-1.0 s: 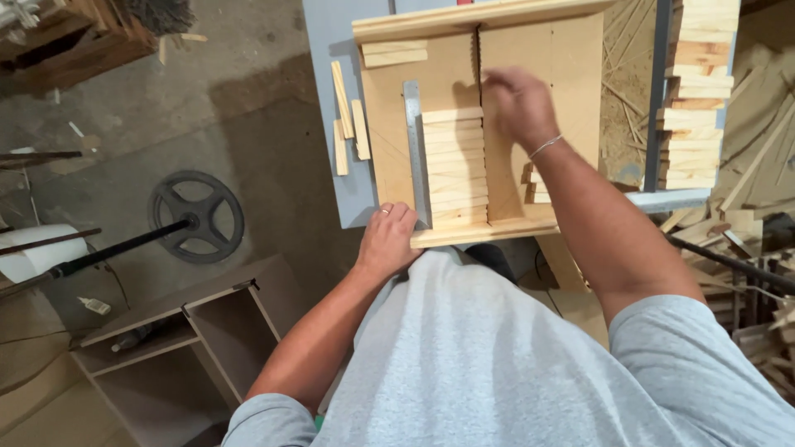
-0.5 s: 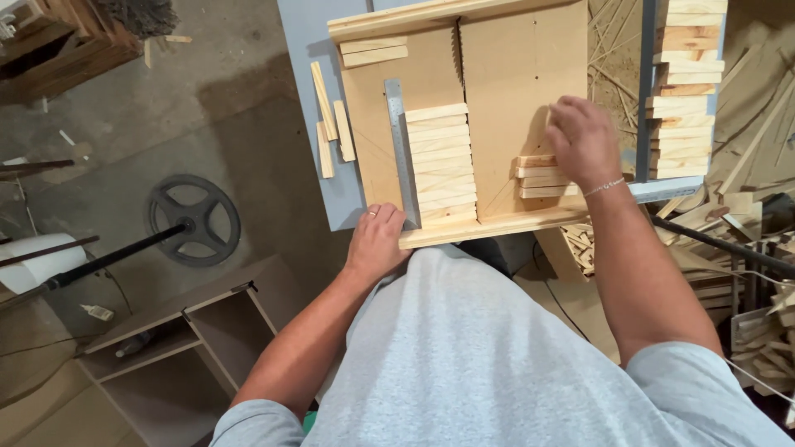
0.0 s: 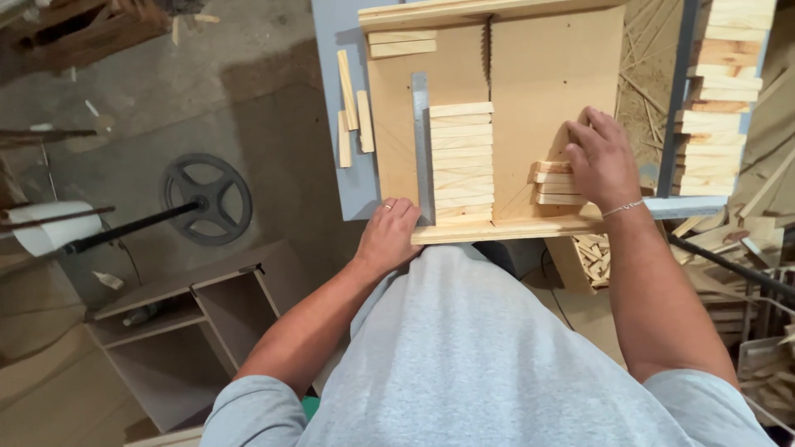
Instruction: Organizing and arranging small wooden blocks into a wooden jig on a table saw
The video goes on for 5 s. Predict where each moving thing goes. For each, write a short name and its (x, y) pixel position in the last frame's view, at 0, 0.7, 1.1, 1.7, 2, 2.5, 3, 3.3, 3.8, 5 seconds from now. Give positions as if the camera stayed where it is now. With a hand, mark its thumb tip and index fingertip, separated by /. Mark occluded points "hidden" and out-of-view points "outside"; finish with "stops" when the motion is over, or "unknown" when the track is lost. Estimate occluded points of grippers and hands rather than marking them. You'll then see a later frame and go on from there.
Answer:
left hand: (421, 239)/(414, 222) (415, 235)/(411, 224) (416, 239)/(412, 224) (417, 236)/(416, 222) (419, 238)/(418, 222) (415, 236)/(416, 223) (418, 239)/(416, 225) (420, 241)/(415, 224) (431, 246)/(424, 226) (297, 225)/(288, 216)
right hand: (567, 150)/(569, 124) (506, 111)/(497, 95) (459, 136)/(439, 120) (459, 134)/(445, 116) (452, 132)/(443, 127) (447, 207)/(445, 204) (442, 249)/(446, 230) (477, 250)/(478, 239) (536, 282)/(540, 293) (381, 265)/(385, 268)

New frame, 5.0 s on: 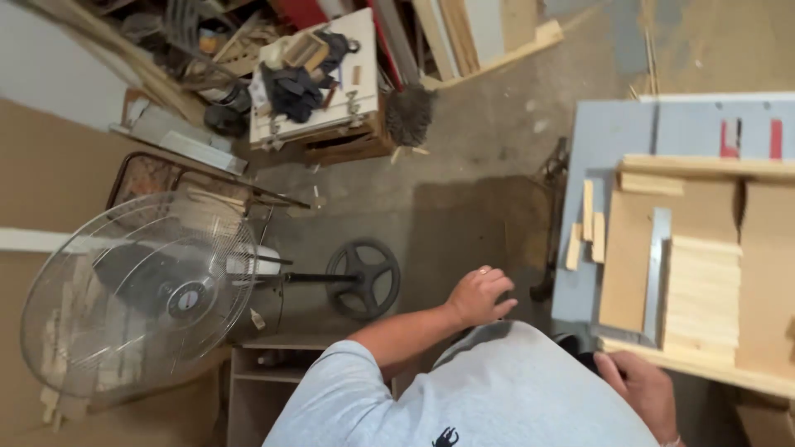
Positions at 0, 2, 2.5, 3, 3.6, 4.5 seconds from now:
blue pen: (340, 76) (340, 76) (365, 61) (514, 270) (627, 382) (784, 381)
left hand: (514, 301)/(508, 291) (336, 69)/(336, 72) (366, 66)/(364, 67) (498, 267)/(501, 260) (589, 323)/(599, 314) (643, 367)/(642, 332)

